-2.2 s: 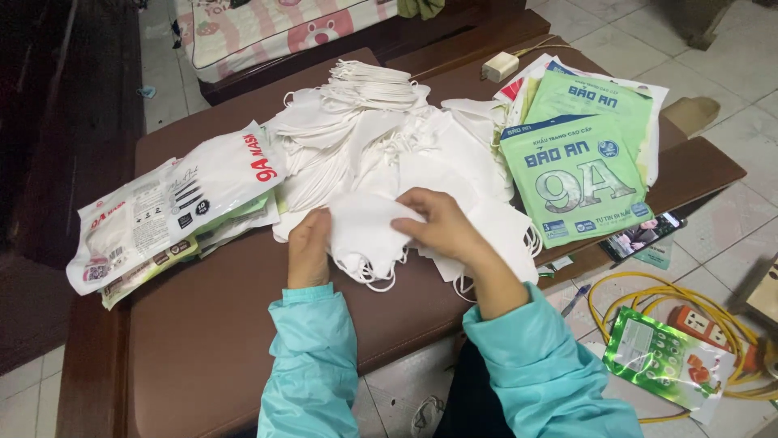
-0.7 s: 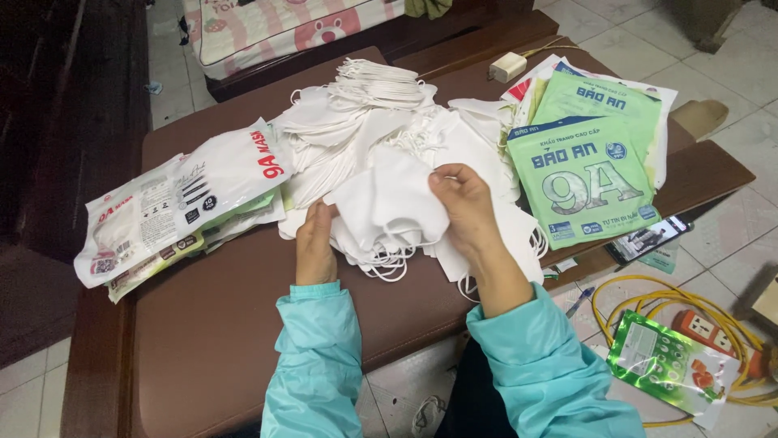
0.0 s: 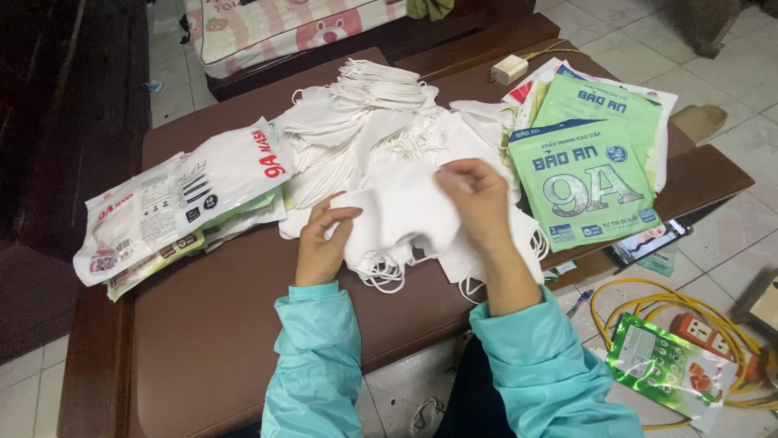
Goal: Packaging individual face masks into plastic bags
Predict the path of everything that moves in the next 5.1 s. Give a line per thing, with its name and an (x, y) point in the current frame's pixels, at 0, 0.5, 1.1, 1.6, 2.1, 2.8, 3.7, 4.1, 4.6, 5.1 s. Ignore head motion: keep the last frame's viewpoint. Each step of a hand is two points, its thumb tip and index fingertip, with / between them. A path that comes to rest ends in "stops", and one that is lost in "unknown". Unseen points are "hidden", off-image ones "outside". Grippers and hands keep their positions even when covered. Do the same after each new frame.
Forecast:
stack of white face masks: (367, 237) (265, 225) (328, 227) (334, 224) (374, 225) (380, 229) (372, 238) (371, 238) (378, 227) (378, 240)
bunch of white face masks: (486, 247) (486, 247) (452, 243) (455, 223) (455, 196) (448, 190) stops
white face mask: hidden hidden hidden hidden (462, 201) (469, 181) (376, 220) (377, 222) hidden hidden
white face mask: hidden hidden hidden hidden hidden hidden (456, 189) (455, 179) (379, 209) (389, 231)
left hand: (350, 221)/(356, 213) (302, 211)/(293, 197) (294, 216)/(289, 205) (303, 218)/(299, 211) (346, 217)/(349, 207) (377, 216)/(369, 206) (349, 207)/(349, 196) (349, 210)/(331, 189) (349, 206)/(350, 191) (355, 213)/(355, 195)
right hand: (440, 175)/(447, 165) (474, 164)/(479, 152) (454, 232)/(474, 174) (462, 196)/(478, 179) (480, 194)/(503, 168) (508, 161)/(512, 155) (465, 194)/(488, 165) (480, 167)/(488, 169) (362, 251)/(357, 237) (479, 191)/(502, 161)

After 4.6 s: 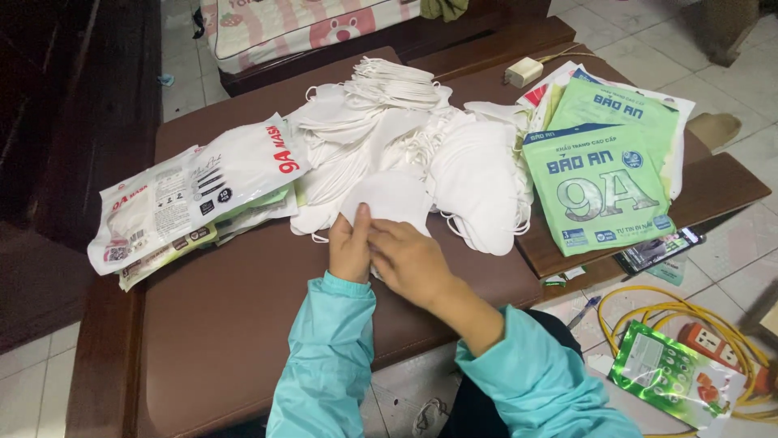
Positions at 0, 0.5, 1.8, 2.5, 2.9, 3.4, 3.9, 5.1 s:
stack of white face masks: (389, 225) (389, 238) (376, 209) (389, 234) (388, 235) stops
white face mask: (391, 207) (400, 230) hidden hidden hidden hidden hidden hidden
white face mask: (478, 195) (471, 195) (416, 274) (395, 230) (394, 232) (391, 233) hidden hidden
white face mask: hidden hidden hidden (465, 193) (464, 195) (468, 171) (390, 220) hidden
white face mask: hidden hidden hidden hidden hidden hidden (463, 198) (394, 222)
left hand: (361, 204)/(363, 189) (366, 211)/(368, 192) (379, 227)/(403, 205) (371, 214)/(366, 198) (369, 213)/(366, 199) (360, 207)/(362, 199) (361, 209)/(344, 187) (364, 213)/(345, 186)
right hand: (374, 248)/(369, 234) (491, 192)/(516, 163) (423, 238)/(426, 229) (495, 186)/(503, 180) (490, 181)/(503, 173) (508, 163)/(514, 163) (466, 182)/(477, 173) (490, 185)/(508, 168)

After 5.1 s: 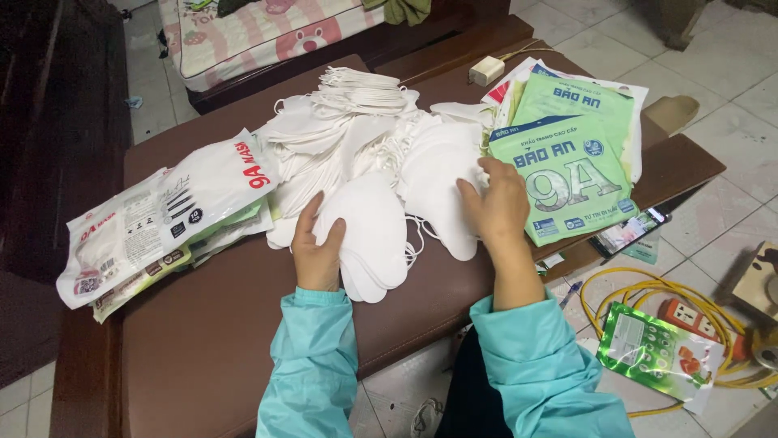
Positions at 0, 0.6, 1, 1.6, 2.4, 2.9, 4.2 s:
stack of white face masks: (367, 246) (369, 246) (370, 246) (369, 246) (369, 263) (372, 247) (370, 242)
white face mask: (440, 197) (437, 207) (438, 211) (435, 218) (382, 226) (374, 234) hidden
white face mask: hidden hidden hidden hidden hidden (438, 197) (372, 233)
left hand: (339, 221)/(318, 195) (344, 220)/(338, 207) (344, 221)/(339, 208) (343, 222)/(340, 208) (318, 214)/(336, 209) (346, 219)/(334, 205) (337, 219)/(334, 206)
right hand: (461, 183)/(477, 165) (460, 196)/(474, 177) (460, 198)/(473, 179) (452, 192)/(458, 184) (410, 188)/(421, 173) (458, 186)/(475, 163) (459, 191)/(481, 161)

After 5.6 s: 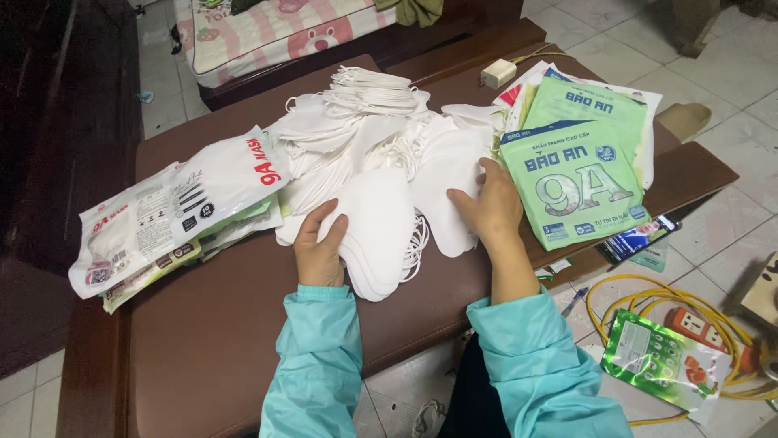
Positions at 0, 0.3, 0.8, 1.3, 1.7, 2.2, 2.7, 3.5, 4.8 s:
stack of white face masks: (376, 237) (379, 238) (378, 263) (380, 242) (382, 243) (382, 243) (383, 251) (382, 243) (385, 245)
white face mask: (444, 201) (446, 203) (401, 218) (383, 230) (384, 230) (384, 231) hidden hidden hidden
white face mask: hidden hidden hidden (452, 189) (445, 204) (442, 209) (397, 223) (385, 232) hidden
white face mask: hidden hidden hidden hidden hidden hidden hidden (457, 181) (381, 224)
left hand: (346, 217)/(333, 202) (349, 218)/(342, 208) (347, 212)/(347, 207) (353, 217)/(335, 198) (355, 219)/(347, 208) (354, 220)/(351, 211) (357, 216)/(353, 211) (350, 216)/(344, 206) (348, 215)/(320, 192)
right hand: (454, 193)/(484, 162) (458, 190)/(473, 178) (418, 197)/(424, 186) (463, 182)/(492, 152) (465, 185)/(478, 171) (471, 174)/(475, 171) (441, 178)/(444, 171) (488, 164)/(497, 155) (415, 201)/(419, 192)

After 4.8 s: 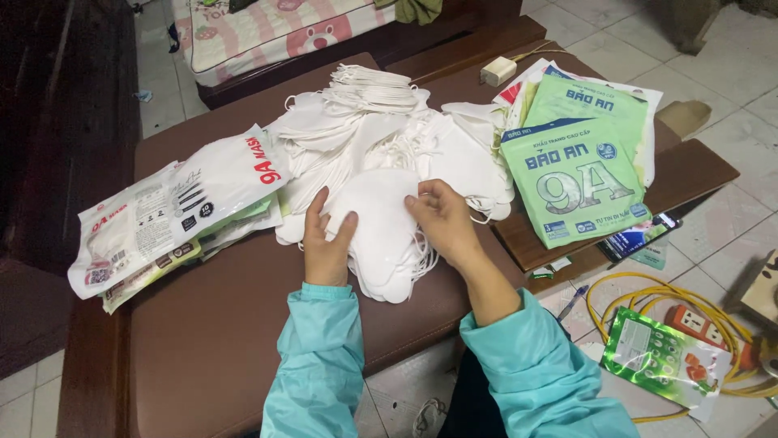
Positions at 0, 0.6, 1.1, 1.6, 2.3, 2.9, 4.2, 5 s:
bunch of white face masks: (462, 164) (462, 164) (457, 163) (459, 160) (455, 150) (463, 193) (451, 199) (451, 199)
white face mask: hidden hidden hidden hidden hidden (462, 186) (385, 232) (386, 231)
left hand: (345, 214)/(318, 190) (347, 217)/(318, 193) (347, 217)/(321, 194) (348, 217)/(324, 195) (348, 217)/(325, 195) (348, 218)/(325, 193) (353, 220)/(354, 208) (353, 220)/(354, 208)
right hand: (413, 200)/(417, 191) (488, 189)/(485, 172) (471, 182)/(491, 151) (470, 177)/(505, 153) (461, 162)/(496, 138) (486, 191)/(513, 150) (481, 184)/(485, 177) (451, 194)/(462, 178)

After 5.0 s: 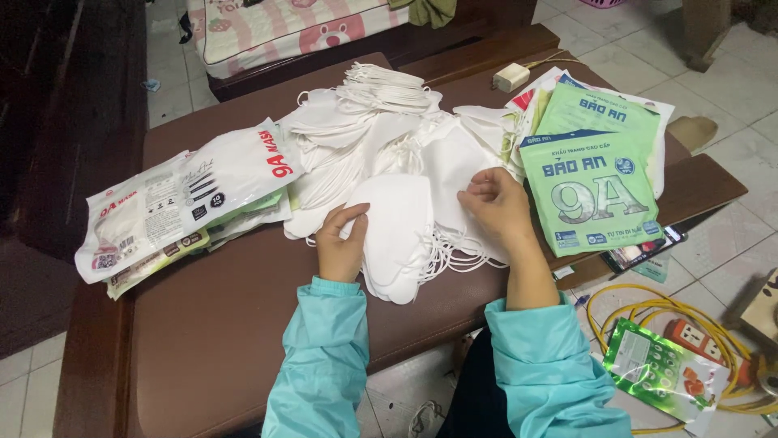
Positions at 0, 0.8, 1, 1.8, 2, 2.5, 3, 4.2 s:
white face mask: (459, 185) (390, 225) (392, 229) (393, 229) (393, 229) (393, 229) hidden hidden
white face mask: hidden hidden (461, 196) (463, 194) (462, 190) (464, 183) (391, 221) (386, 227)
white face mask: hidden hidden hidden hidden hidden hidden (470, 211) (428, 252)
left hand: (362, 218)/(365, 206) (361, 211)/(364, 208) (360, 210)/(362, 206) (362, 210)/(365, 209) (362, 210)/(365, 209) (357, 211)/(357, 207) (351, 207)/(367, 207) (356, 211)/(366, 214)
right hand: (462, 197)/(473, 181) (388, 236)/(383, 221) (465, 208)/(477, 188) (481, 205)/(495, 181) (478, 201)/(487, 182) (484, 191)/(503, 152) (370, 241)/(348, 221) (438, 237)/(442, 208)

